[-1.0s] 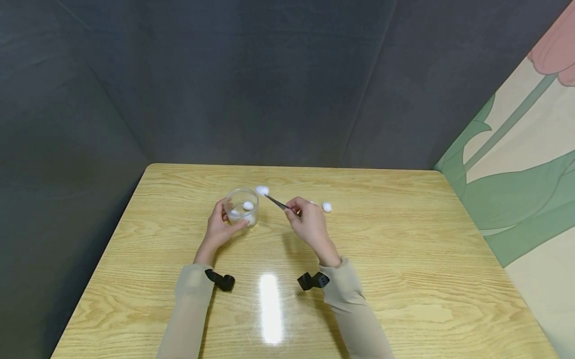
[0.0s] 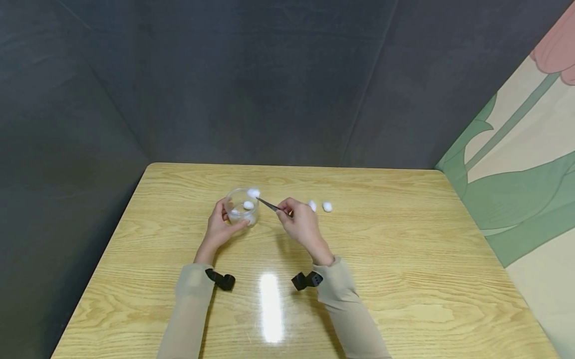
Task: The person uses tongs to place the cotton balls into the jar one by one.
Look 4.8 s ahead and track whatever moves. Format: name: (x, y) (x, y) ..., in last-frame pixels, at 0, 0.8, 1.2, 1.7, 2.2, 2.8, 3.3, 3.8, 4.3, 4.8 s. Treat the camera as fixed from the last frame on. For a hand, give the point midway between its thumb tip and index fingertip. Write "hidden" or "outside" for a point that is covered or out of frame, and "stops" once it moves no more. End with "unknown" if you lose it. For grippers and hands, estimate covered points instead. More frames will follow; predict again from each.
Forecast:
metal tweezers: (270, 205) (264, 210) (264, 212) (265, 210) (273, 208) (281, 208) (289, 207) (294, 207) (299, 208) (306, 207)
white cotton ball: (253, 193) (246, 200) (252, 212) stops
right hand: (284, 211) (276, 215) (275, 217) (276, 216) (283, 214) (292, 214) (298, 213) (303, 213) (308, 213) (315, 213)

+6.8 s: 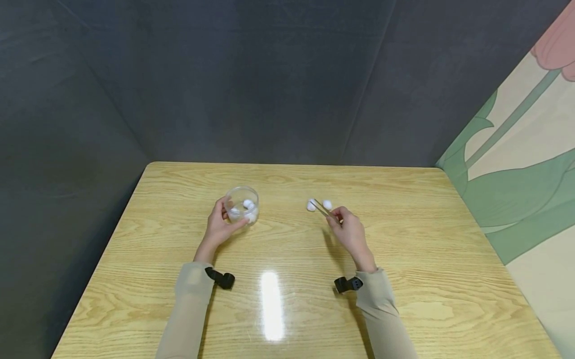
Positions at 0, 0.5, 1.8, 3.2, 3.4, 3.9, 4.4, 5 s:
metal tweezers: (324, 210) (330, 211) (338, 211) stops
right hand: (335, 218) (340, 218) (351, 219) (349, 219) (350, 219) (349, 217) stops

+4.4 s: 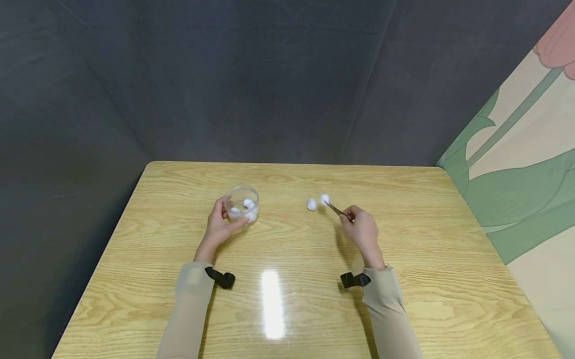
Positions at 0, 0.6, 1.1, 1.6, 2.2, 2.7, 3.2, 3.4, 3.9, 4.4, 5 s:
metal tweezers: (338, 210) (335, 210) (335, 209) (330, 208) (324, 210) (318, 210) (311, 211) (310, 211) (303, 210) (297, 208) (287, 206)
white cotton ball: (324, 199) (322, 197) (320, 196) (315, 195) (309, 196) (301, 197) (294, 199) (294, 199) (287, 197) (280, 196) (270, 195)
right hand: (349, 217) (346, 216) (345, 215) (341, 214) (335, 215) (329, 215) (322, 217) (320, 217) (315, 215) (308, 214) (298, 211)

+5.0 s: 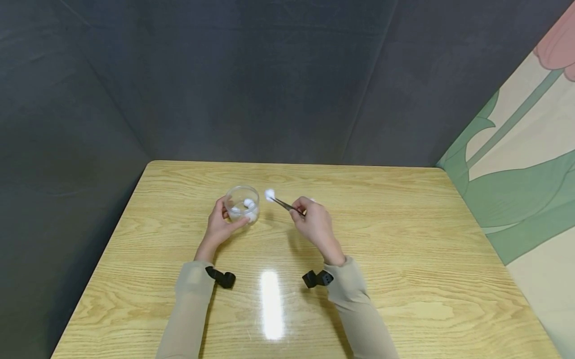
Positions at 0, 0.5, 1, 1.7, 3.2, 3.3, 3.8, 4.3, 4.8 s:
metal tweezers: (287, 205) (278, 204) (268, 204) (263, 204) (279, 204) (280, 204) (285, 204) (290, 205) (295, 206)
white cotton ball: (270, 194) (261, 194) (251, 194) (242, 206) stops
right hand: (297, 211) (289, 209) (279, 209) (275, 209) (288, 209) (289, 209) (295, 210) (301, 211) (305, 212)

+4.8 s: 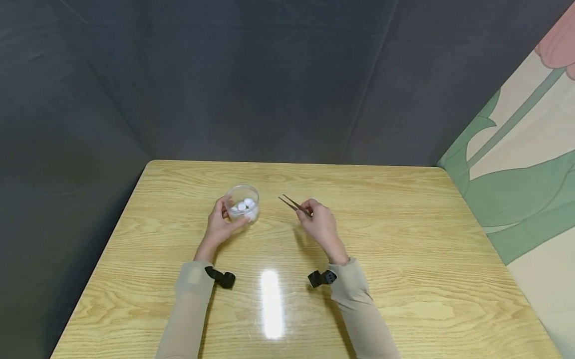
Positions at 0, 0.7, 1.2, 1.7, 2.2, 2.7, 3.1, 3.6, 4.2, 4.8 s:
metal tweezers: (295, 205) (304, 206) (309, 207) (315, 207) (321, 209) stops
right hand: (305, 211) (315, 212) (320, 212) (325, 213) (332, 215) stops

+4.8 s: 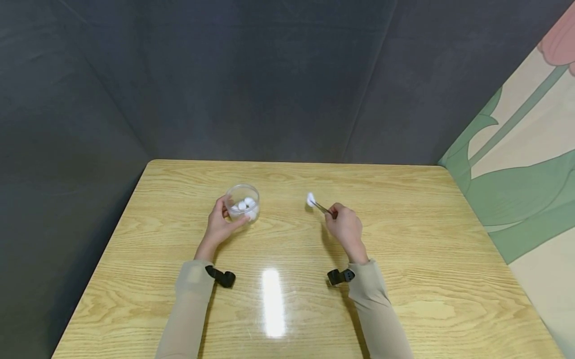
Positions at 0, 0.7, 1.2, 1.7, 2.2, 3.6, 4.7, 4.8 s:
metal tweezers: (323, 208) (320, 208) (317, 207) (311, 206) (307, 207) (294, 206) (279, 205) (276, 205)
white cotton ball: (311, 199) (306, 197) (302, 196) (296, 195) (292, 196) (278, 194) (261, 195) (259, 195)
right hand: (334, 216) (331, 214) (327, 214) (322, 213) (318, 213) (305, 212) (288, 210) (286, 210)

